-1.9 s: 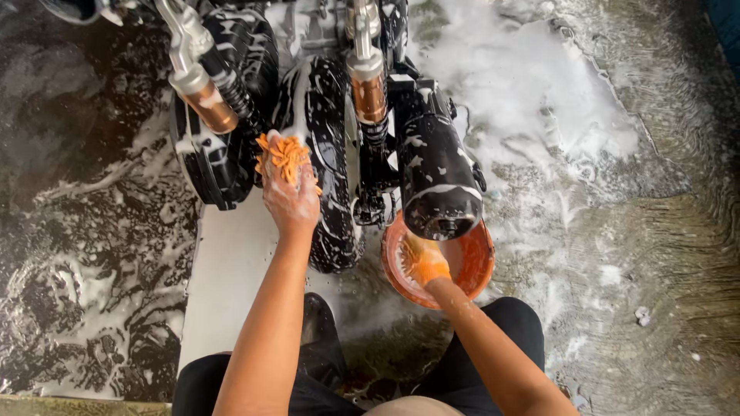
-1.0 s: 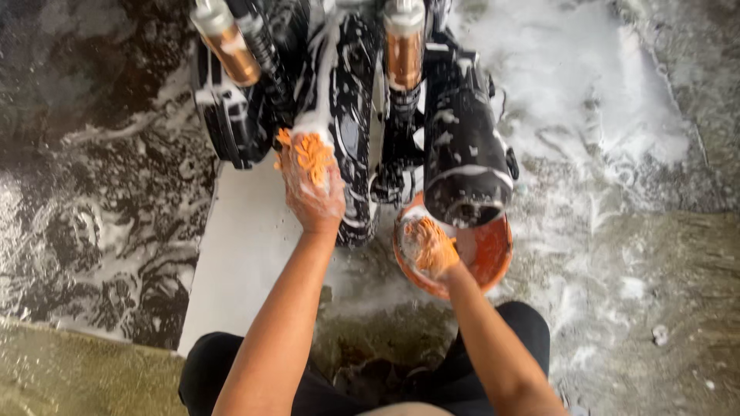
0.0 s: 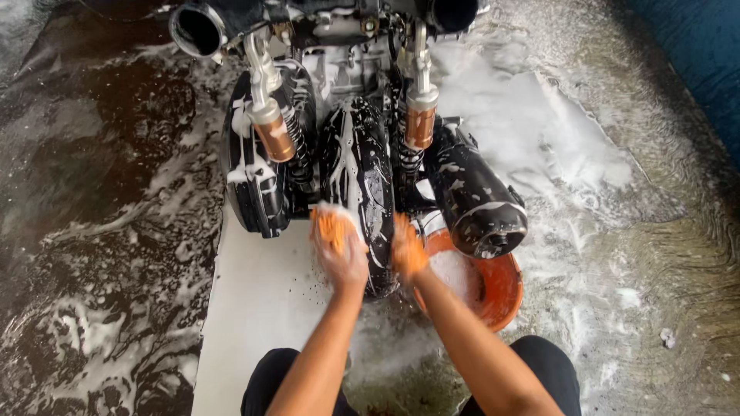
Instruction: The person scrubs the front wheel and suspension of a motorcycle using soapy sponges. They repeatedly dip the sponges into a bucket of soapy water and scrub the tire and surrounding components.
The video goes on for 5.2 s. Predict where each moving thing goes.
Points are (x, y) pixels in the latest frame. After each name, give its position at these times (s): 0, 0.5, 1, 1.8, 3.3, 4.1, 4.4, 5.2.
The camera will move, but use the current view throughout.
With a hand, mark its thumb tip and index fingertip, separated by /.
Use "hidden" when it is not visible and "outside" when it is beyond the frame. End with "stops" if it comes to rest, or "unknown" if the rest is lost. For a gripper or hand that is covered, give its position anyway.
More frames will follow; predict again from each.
orange shaggy wash cloth: (333, 228) (336, 241) (356, 233) (437, 285) (323, 86) (253, 50) (284, 46) (335, 51)
orange wash mitt with cuff: (407, 246) (404, 209) (438, 277) (439, 321) (386, 117) (415, 53) (388, 64) (461, 112)
black motorcycle wheel: (357, 194) (354, 195) (342, 196) (342, 204) stops
left hand: (352, 228)/(326, 209) (358, 233)/(337, 215) (394, 236)/(378, 212) (435, 292)/(441, 270) (307, 64)/(329, 61) (305, 88)/(287, 42) (311, 82)/(323, 45) (337, 74)/(341, 14)
right hand: (391, 244)/(391, 226) (389, 220)/(392, 203) (418, 277)/(420, 269) (417, 311)/(420, 313) (396, 76)/(371, 63) (381, 12)/outside (356, 35)/outside (480, 77)/(452, 83)

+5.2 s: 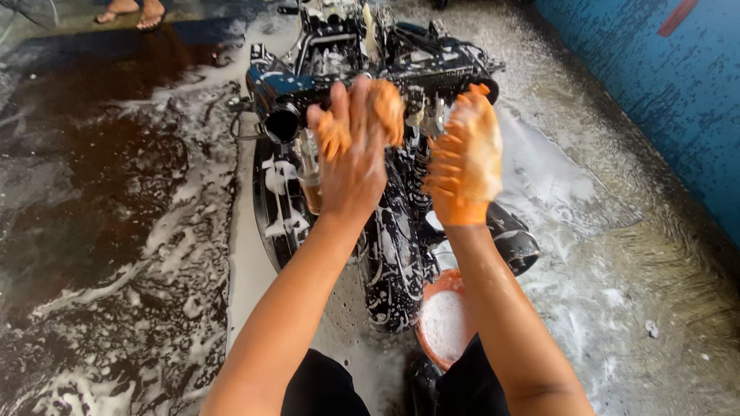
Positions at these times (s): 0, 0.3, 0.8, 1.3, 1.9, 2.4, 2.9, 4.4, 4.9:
orange shaggy wash cloth: (361, 119) (385, 88) (393, 171) (365, 166) (276, 165) (271, 146) (297, 147) (288, 164) (286, 161)
orange wash mitt with cuff: (465, 158) (486, 142) (471, 133) (448, 154) (342, 133) (342, 132) (432, 153) (327, 171) (325, 183)
left hand: (360, 135)/(368, 93) (409, 95)/(415, 52) (395, 163)/(398, 132) (345, 163)/(350, 150) (278, 162)/(268, 151) (285, 159)/(263, 143) (288, 149)/(286, 143) (295, 172)/(291, 165) (263, 157)/(295, 146)
right hand: (476, 130)/(456, 137) (451, 143)/(460, 118) (443, 128)/(457, 98) (416, 116)/(424, 88) (328, 126)/(326, 111) (321, 139)/(322, 120) (427, 123)/(435, 102) (318, 158)/(310, 131) (289, 162)/(285, 147)

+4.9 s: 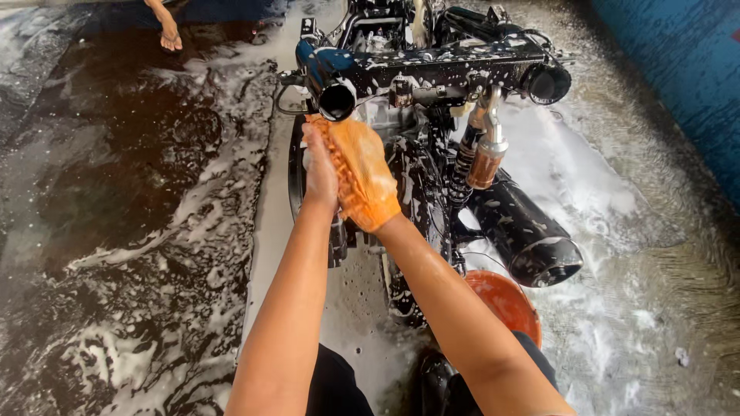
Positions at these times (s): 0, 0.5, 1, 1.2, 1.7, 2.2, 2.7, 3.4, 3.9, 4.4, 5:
orange shaggy wash cloth: (324, 144) (324, 144) (325, 156) (326, 160) (321, 159) (324, 143) (322, 158) (341, 199) (339, 202) (322, 164) (334, 155)
orange wash mitt with cuff: (362, 171) (364, 151) (366, 159) (367, 156) (375, 174) (377, 192) (369, 179) (380, 197) (387, 211) (397, 171) (418, 166)
left hand: (302, 138)/(333, 130) (310, 155)/(327, 132) (317, 154)/(335, 132) (325, 168)/(331, 148) (329, 150)/(322, 158) (329, 159)/(327, 151) (323, 158)/(327, 160) (336, 176)/(353, 181) (334, 186)/(340, 188) (319, 162)/(310, 152) (313, 165)/(317, 163)
right hand: (328, 145)/(326, 130) (348, 147)/(348, 118) (348, 155)/(348, 121) (340, 148)/(344, 115) (361, 159)/(367, 131) (366, 166)/(361, 148) (361, 182)/(362, 152) (362, 173)/(362, 153) (391, 236)/(393, 232) (369, 158)/(373, 156) (379, 152)/(378, 160)

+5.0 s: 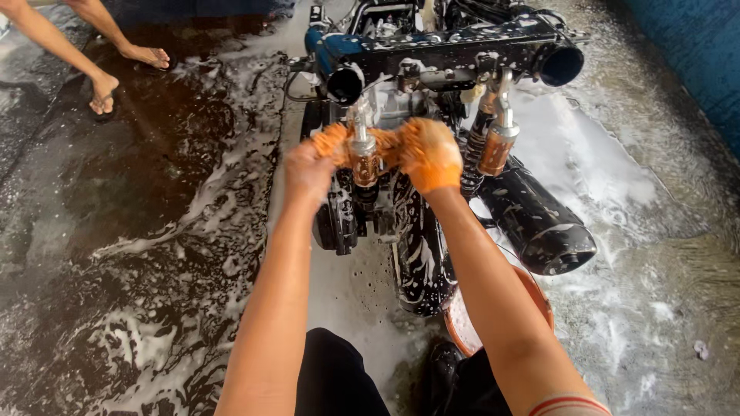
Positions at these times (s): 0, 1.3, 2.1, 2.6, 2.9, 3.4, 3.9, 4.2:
orange shaggy wash cloth: (345, 143) (330, 184) (365, 193) (467, 190) (451, 205) (443, 166) stops
orange wash mitt with cuff: (429, 154) (401, 174) (425, 198) (479, 253) (492, 223) (504, 193) (477, 208) (476, 207)
left hand: (323, 154)/(327, 152) (312, 193)/(312, 186) (368, 198)/(367, 193) (470, 192)/(477, 178) (450, 182)/(451, 186) (458, 150)/(451, 146) (459, 147)/(454, 144) (460, 146)/(449, 150)
right hand: (389, 139)/(388, 148) (381, 173)/(378, 162) (409, 159)/(394, 155) (472, 225)/(455, 217) (467, 206)/(474, 198) (485, 171)/(488, 155) (470, 198)/(476, 186) (485, 193)/(488, 173)

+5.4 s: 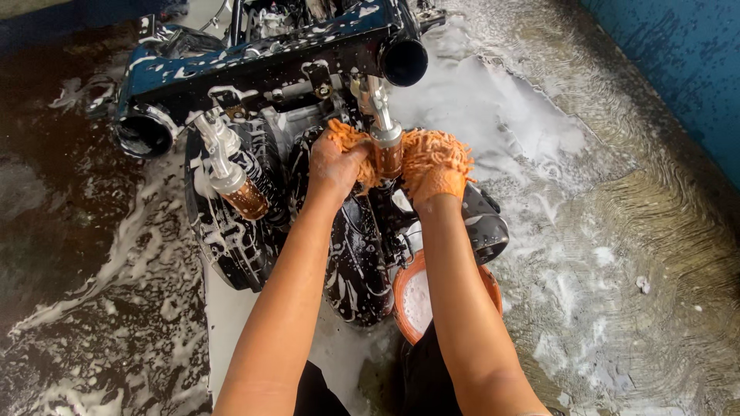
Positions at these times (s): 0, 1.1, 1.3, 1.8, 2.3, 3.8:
orange shaggy wash cloth: (356, 153) (345, 181) (339, 163) (319, 229) (317, 227) (319, 211)
orange wash mitt with cuff: (436, 166) (404, 193) (409, 186) (373, 240) (372, 236) (368, 225)
black motorcycle wheel: (353, 229) (353, 229) (353, 229) (336, 221) (341, 220) (344, 223)
left hand: (367, 139)/(356, 138) (337, 186)/(334, 176) (327, 178)/(325, 170) (332, 233)/(330, 218) (337, 239)/(334, 226) (331, 218)/(312, 198)
right hand: (418, 146)/(421, 139) (386, 174)/(387, 163) (389, 173)/(390, 158) (350, 224)/(354, 196) (348, 221)/(350, 188) (348, 223)/(343, 194)

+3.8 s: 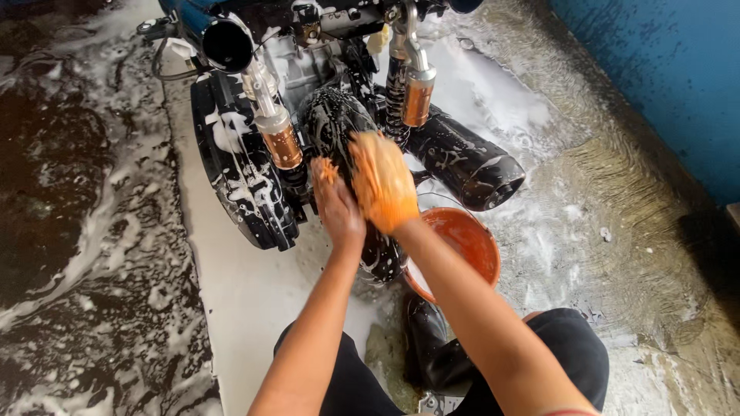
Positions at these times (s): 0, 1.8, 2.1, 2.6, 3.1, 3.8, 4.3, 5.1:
orange shaggy wash cloth: (327, 174) (319, 245) (310, 247) (300, 219) (344, 241) (404, 258) (420, 249) (312, 206)
orange wash mitt with cuff: (383, 180) (417, 259) (425, 261) (414, 232) (402, 217) (441, 243) (439, 248) (356, 142)
black motorcycle wheel: (353, 185) (334, 176) (327, 173) (330, 172) (332, 173) (318, 179) (318, 179) (328, 175)
left hand: (340, 180)/(319, 163) (323, 244)/(310, 233) (306, 240)/(301, 229) (298, 214)/(290, 218) (363, 249)/(355, 241) (420, 248)/(421, 247) (428, 239)/(428, 241) (298, 198)/(293, 195)
right hand: (362, 181)/(359, 151) (399, 243)/(396, 233) (407, 253)/(406, 249) (411, 212)/(385, 201) (389, 206)/(376, 189) (418, 240)/(423, 227) (408, 230)/(400, 236) (370, 131)/(350, 113)

